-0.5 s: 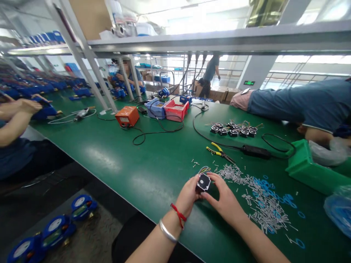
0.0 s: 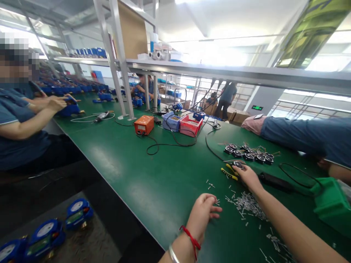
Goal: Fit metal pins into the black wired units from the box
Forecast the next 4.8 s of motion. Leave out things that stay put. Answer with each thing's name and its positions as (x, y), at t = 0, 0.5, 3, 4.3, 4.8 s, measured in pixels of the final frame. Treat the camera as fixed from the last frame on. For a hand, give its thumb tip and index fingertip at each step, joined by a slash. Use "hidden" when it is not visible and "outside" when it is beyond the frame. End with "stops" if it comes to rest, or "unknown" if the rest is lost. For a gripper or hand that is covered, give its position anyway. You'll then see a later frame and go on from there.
black wired unit with white rim: (238, 166) (247, 160) stops
right hand: (235, 167)/(239, 167) (242, 163)/(246, 160) unknown

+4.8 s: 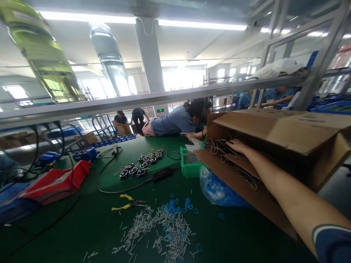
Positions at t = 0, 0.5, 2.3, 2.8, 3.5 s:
bunch of black wired units: (224, 149) (225, 179) (195, 230) stops
flat cardboard sheets: (241, 186) (241, 186) (241, 186) (227, 173) (202, 150)
right hand: (226, 142)/(227, 142) (221, 168)/(220, 168) (226, 158)/(227, 156) (223, 178)/(215, 171) (221, 180)/(219, 172)

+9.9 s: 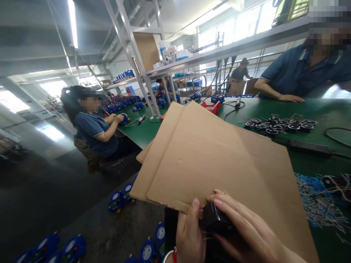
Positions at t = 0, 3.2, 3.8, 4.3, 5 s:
black wired unit with white rim: hidden outside outside outside (237, 171)

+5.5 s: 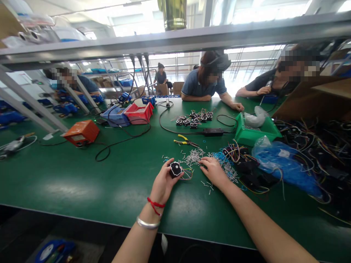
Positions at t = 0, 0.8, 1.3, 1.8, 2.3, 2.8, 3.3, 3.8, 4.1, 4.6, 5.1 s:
black wired unit with white rim: (175, 169) (178, 179) (187, 182) (188, 181) (187, 180) (187, 181) (191, 178) (182, 176) (180, 174) (186, 176) (186, 175)
small blue ring: hidden (216, 158) (200, 166) (190, 178) (190, 178) (191, 177) (192, 176) hidden hidden hidden hidden
small metal pin: hidden hidden hidden hidden hidden hidden hidden hidden (203, 169) (197, 170) (194, 175)
left hand: (172, 167)/(173, 159) (178, 168)/(181, 169) (187, 177)/(185, 177) (189, 177)/(188, 175) (189, 178)/(188, 174) (189, 178)/(188, 173) (185, 173)/(190, 174) (188, 176)/(188, 169) (178, 170)/(184, 169) (183, 173)/(189, 172) (184, 173)/(187, 171)
right hand: (202, 166)/(200, 163) (218, 162)/(215, 157) (203, 167)/(200, 165) (193, 177)/(191, 177) (194, 176)/(187, 170) (190, 188)/(184, 171) (193, 183)/(188, 168) (200, 169)/(197, 169) (205, 169)/(204, 170) (199, 170)/(199, 171) (197, 175)/(195, 178)

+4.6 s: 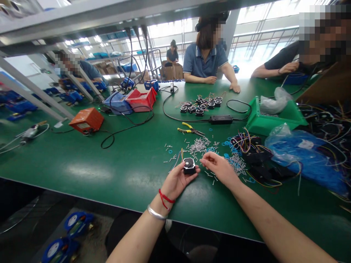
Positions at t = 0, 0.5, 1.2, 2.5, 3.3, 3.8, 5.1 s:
small metal pin: (200, 161) (196, 166) (196, 167) (190, 168) hidden hidden hidden
left hand: (185, 163)/(192, 162) (185, 164)/(189, 161) (187, 165)/(189, 161) (181, 162)/(188, 162) (186, 165)/(197, 168) (181, 161)/(192, 162) (182, 161)/(185, 159)
right hand: (202, 161)/(202, 162) (199, 167)/(198, 168) (197, 168)/(197, 169) (197, 172)/(189, 169) (200, 164)/(197, 166) (202, 162)/(197, 161) (197, 165)/(200, 172)

